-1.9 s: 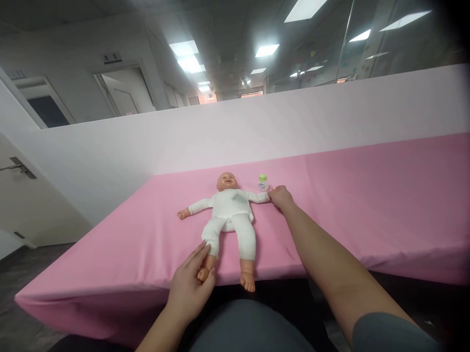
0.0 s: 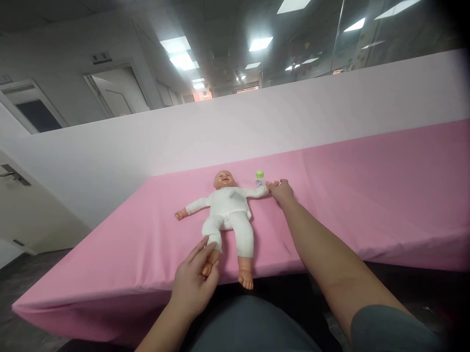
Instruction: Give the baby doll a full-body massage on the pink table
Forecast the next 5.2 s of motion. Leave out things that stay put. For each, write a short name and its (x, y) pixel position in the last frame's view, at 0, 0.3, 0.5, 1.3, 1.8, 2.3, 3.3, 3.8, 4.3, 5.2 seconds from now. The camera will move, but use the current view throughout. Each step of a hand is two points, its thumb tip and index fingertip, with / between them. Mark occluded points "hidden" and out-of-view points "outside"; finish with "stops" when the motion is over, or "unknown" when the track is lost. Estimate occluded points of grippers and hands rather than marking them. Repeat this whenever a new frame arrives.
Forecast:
baby doll in white bodysuit: (229, 207) (229, 208) (229, 207) (230, 208) (229, 207) (230, 210) (224, 210) (227, 210) (219, 210) (225, 209)
left hand: (213, 263)/(215, 242) (210, 264)/(214, 244) (211, 242)/(213, 226) (223, 210)/(221, 199) (217, 258)/(218, 238) (202, 261)/(200, 243) (193, 200)/(184, 193) (222, 201)/(223, 201) unknown
right hand: (269, 186)/(277, 181) (270, 192)/(275, 185) (263, 184)/(270, 175) (238, 198)/(234, 196) (266, 187)/(272, 180) (272, 187)/(282, 178) (250, 260)/(242, 236) (233, 211)/(228, 200) (245, 239)/(241, 224) (234, 217)/(228, 206)

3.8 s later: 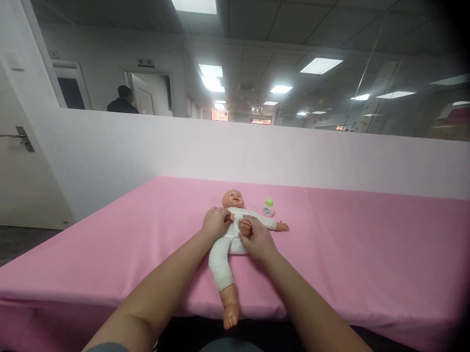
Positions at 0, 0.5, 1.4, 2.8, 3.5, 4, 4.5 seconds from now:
right hand: (243, 235)/(240, 221) (255, 270)/(255, 251) (246, 241)/(243, 228) (254, 287)/(251, 269) (246, 240)/(244, 227) (259, 304)/(251, 286) (254, 297)/(252, 278)

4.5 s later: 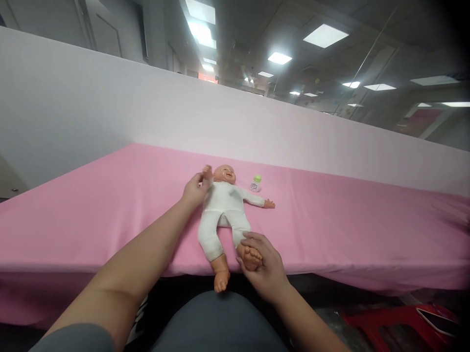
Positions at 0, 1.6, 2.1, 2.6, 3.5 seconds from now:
left hand: (209, 179)/(208, 177) (197, 175)/(196, 178) (219, 195)/(222, 186) (213, 186)/(212, 180) (213, 185)/(212, 178)
right hand: (242, 258)/(241, 244) (241, 266)/(236, 251) (235, 219)/(231, 207) (238, 224)/(238, 210) (246, 250)/(246, 235)

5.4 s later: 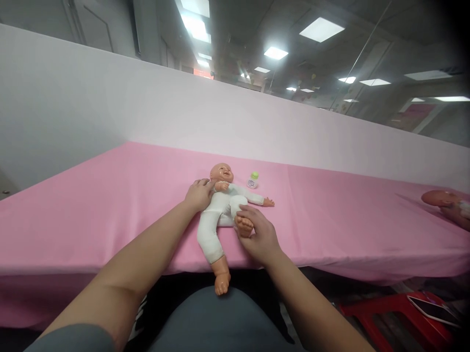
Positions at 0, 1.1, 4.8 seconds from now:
baby doll in white bodysuit: (222, 204) (222, 204) (218, 194)
left hand: (213, 190)/(217, 181) (183, 181)/(172, 174) unknown
right hand: (240, 228)/(237, 214) (241, 270)/(235, 257) (231, 188)/(235, 182)

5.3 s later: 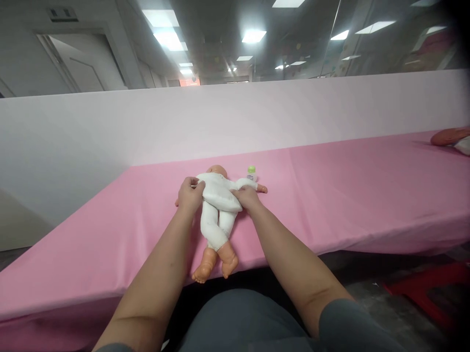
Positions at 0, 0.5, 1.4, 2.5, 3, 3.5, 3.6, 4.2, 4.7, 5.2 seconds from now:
baby doll in white bodysuit: (219, 198) (219, 203) (217, 198) (217, 199) (218, 200) (218, 205) stops
left hand: (202, 183)/(199, 182) (219, 224)/(216, 196) (217, 214)/(216, 194) unknown
right hand: (231, 190)/(237, 188) (219, 223)/(223, 198) unknown

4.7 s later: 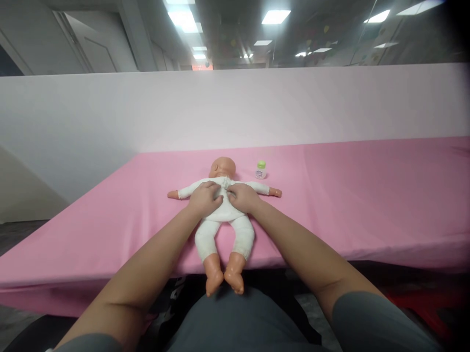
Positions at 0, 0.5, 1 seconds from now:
left hand: (221, 195)/(221, 186) (221, 196)/(219, 180) (221, 199)/(218, 177)
right hand: (230, 194)/(227, 190) (232, 190)/(230, 179) (232, 194)/(228, 178)

